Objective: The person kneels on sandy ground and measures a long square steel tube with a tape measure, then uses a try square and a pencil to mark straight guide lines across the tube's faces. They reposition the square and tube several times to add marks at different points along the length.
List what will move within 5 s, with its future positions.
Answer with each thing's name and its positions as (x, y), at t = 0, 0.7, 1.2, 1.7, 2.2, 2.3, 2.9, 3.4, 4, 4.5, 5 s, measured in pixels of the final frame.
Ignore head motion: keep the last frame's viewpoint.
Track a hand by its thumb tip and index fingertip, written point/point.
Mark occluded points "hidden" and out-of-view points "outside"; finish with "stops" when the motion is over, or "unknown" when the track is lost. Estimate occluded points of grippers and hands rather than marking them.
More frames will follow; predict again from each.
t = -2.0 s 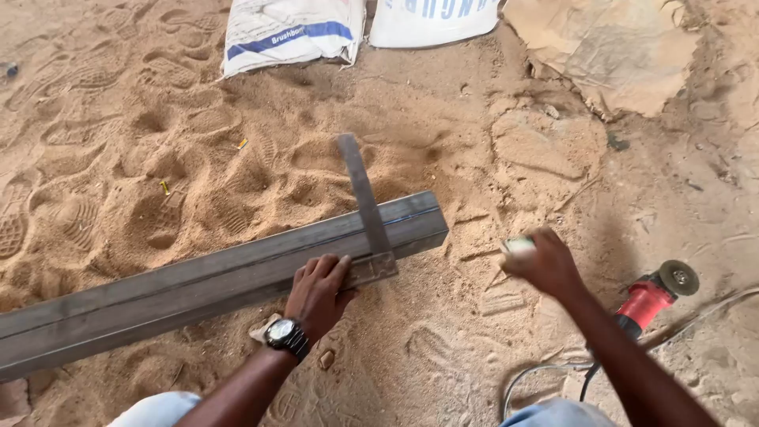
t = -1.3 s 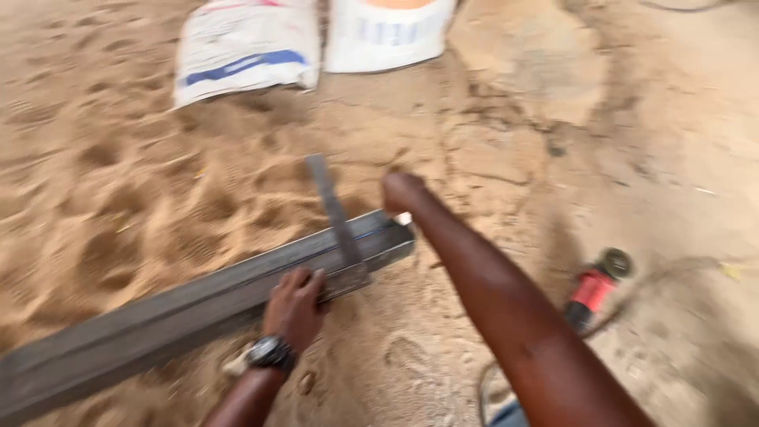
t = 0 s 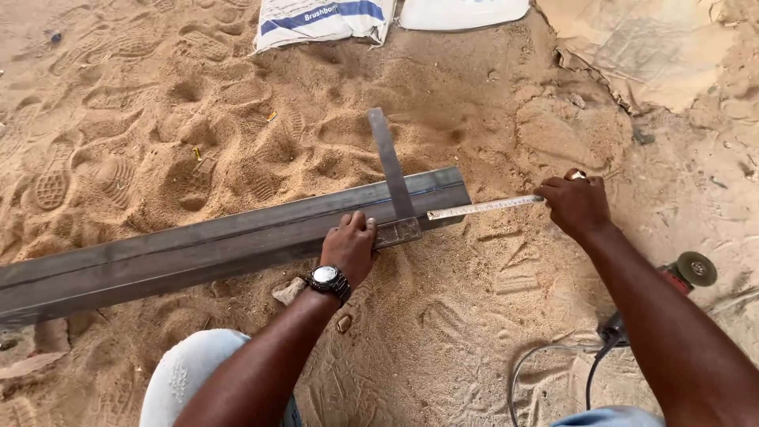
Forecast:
white and green tape measure: (572, 185) (565, 182) (569, 182) (574, 181) (578, 177) (576, 178) (577, 177) (577, 178) (534, 305) stops
small white marking chalk: hidden hidden hidden hidden hidden hidden hidden hidden hidden (458, 173) (412, 172)
right hand: (549, 201)/(538, 195) (534, 195)/(524, 194) (533, 200)/(523, 195) (531, 198)/(523, 195) (531, 201)/(523, 196) (531, 200)/(522, 195) (532, 200)/(521, 195) (530, 200)/(521, 194) (525, 269)/(522, 261) (465, 163)/(464, 168) (417, 173)/(416, 171)

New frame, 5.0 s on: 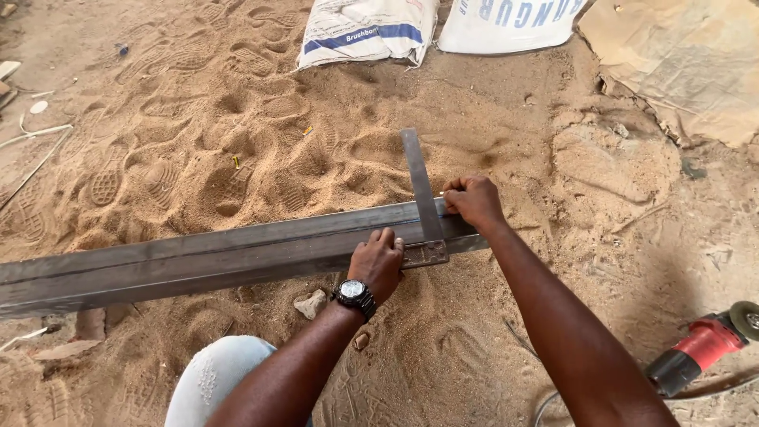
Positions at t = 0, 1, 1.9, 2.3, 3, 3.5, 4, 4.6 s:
white and green tape measure: (565, 352) (565, 352) (565, 352) (565, 352) (568, 349) (568, 339) (536, 269) (512, 385)
small white marking chalk: (444, 193) (441, 216) (435, 196) hidden hidden hidden hidden hidden
left hand: (400, 274)/(399, 237) (398, 269)/(397, 237) (393, 258)/(396, 240) (395, 265)/(398, 240) (402, 276)/(400, 241) (403, 275)/(398, 243) (406, 282)/(401, 244) (406, 274)/(402, 242)
right hand: (449, 194)/(448, 192) (444, 213)/(445, 212) (436, 196)/(436, 194) (452, 236)/(451, 237) (567, 350)/(588, 334) (545, 345)/(568, 335) (515, 269)/(525, 263) (499, 385)/(496, 365)

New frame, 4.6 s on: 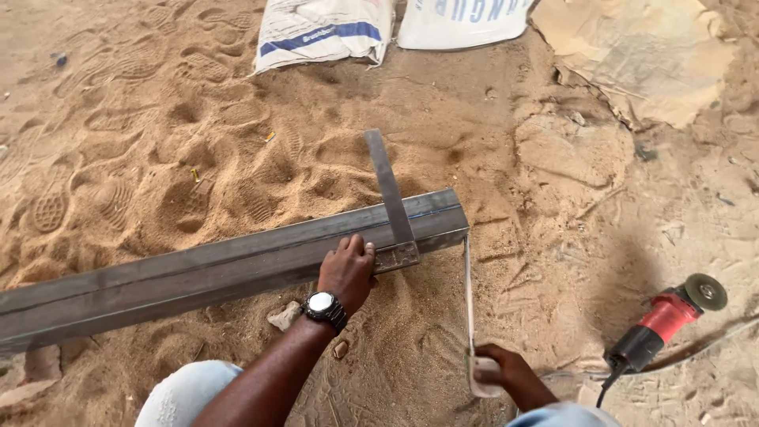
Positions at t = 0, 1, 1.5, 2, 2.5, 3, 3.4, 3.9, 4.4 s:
steel try square: (396, 210) (410, 212) (412, 209) stops
white and green tape measure: (485, 376) (585, 205) stops
left hand: (374, 277)/(367, 244) (389, 277)/(383, 247) (394, 281)/(387, 245) stops
right hand: (474, 374)/(470, 354) (567, 214)/(546, 209) (566, 220)/(543, 212) stops

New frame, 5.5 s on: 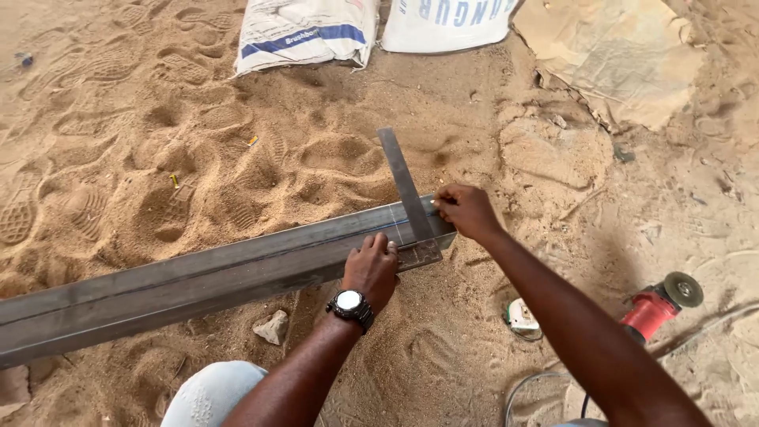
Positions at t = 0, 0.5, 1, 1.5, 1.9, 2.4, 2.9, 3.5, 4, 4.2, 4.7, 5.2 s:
white and green tape measure: (522, 317) (522, 317) (522, 317) (522, 317) (522, 317) (522, 317) (522, 317) (519, 312) (498, 263) (478, 247) (476, 251) (544, 414)
left hand: (394, 273)/(387, 245) (391, 267)/(387, 247) (388, 262)/(388, 249) (388, 259)/(389, 250) (388, 259)/(389, 249) (390, 259)/(390, 248) (391, 258)/(390, 250) (393, 262)/(387, 252) (395, 256)/(390, 248) stops
right hand: (437, 203)/(435, 201) (422, 197)/(424, 192) (434, 212)/(433, 214) (439, 207)/(443, 207) (426, 193)/(428, 192) (447, 229)/(443, 229) (521, 257)/(524, 260) (518, 332)/(522, 298) (493, 270)/(504, 259) (473, 246)/(479, 237) (472, 240)/(463, 236) (523, 418)/(510, 396)

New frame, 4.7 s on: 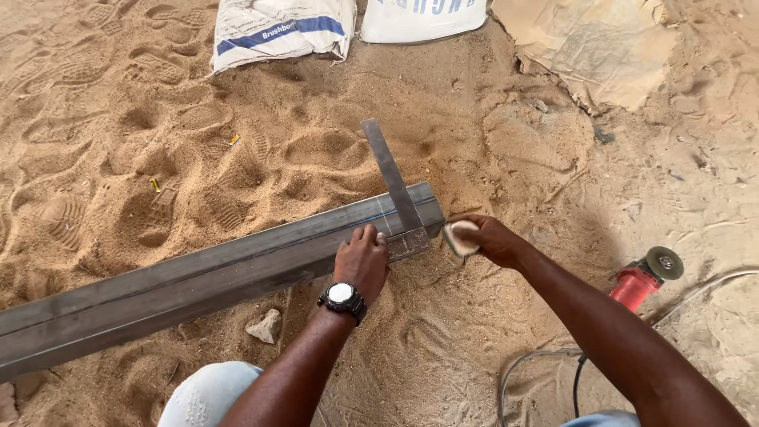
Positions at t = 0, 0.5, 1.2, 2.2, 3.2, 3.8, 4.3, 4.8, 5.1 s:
steel try square: (401, 197) (400, 198) (354, 217) (341, 218) (340, 219) (341, 219) (345, 221) stops
white and green tape measure: (460, 238) (534, 394) (649, 249) (531, 202) (536, 197) stops
left hand: (380, 249)/(376, 239) (381, 247)/(377, 240) (333, 279)/(328, 261) (317, 283)/(316, 262) (321, 290)/(314, 265) (321, 291)/(317, 263) (329, 294)/(322, 264) stops
right hand: (457, 229)/(448, 225) (515, 399)/(501, 380) (618, 258)/(614, 241) (519, 214)/(503, 207) stops

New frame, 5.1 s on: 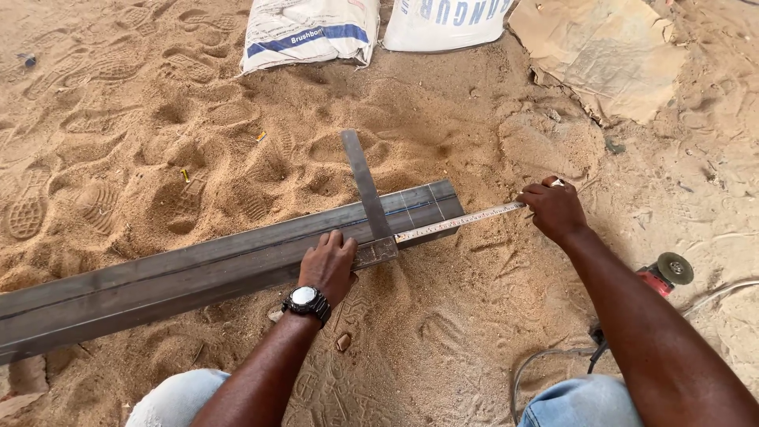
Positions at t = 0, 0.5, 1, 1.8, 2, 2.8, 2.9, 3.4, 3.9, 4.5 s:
white and green tape measure: (551, 192) (553, 191) (553, 192) (555, 179) (549, 168) (537, 160) (537, 160) (533, 161) (554, 321) (539, 310)
right hand: (530, 209)/(518, 201) (532, 206)/(520, 201) (532, 204)/(520, 201) (539, 200)/(524, 188) (535, 189)/(517, 177) (522, 172)/(504, 167) (521, 172)/(504, 168) (516, 170)/(509, 164) (545, 318)/(539, 304) (420, 197)/(420, 189)

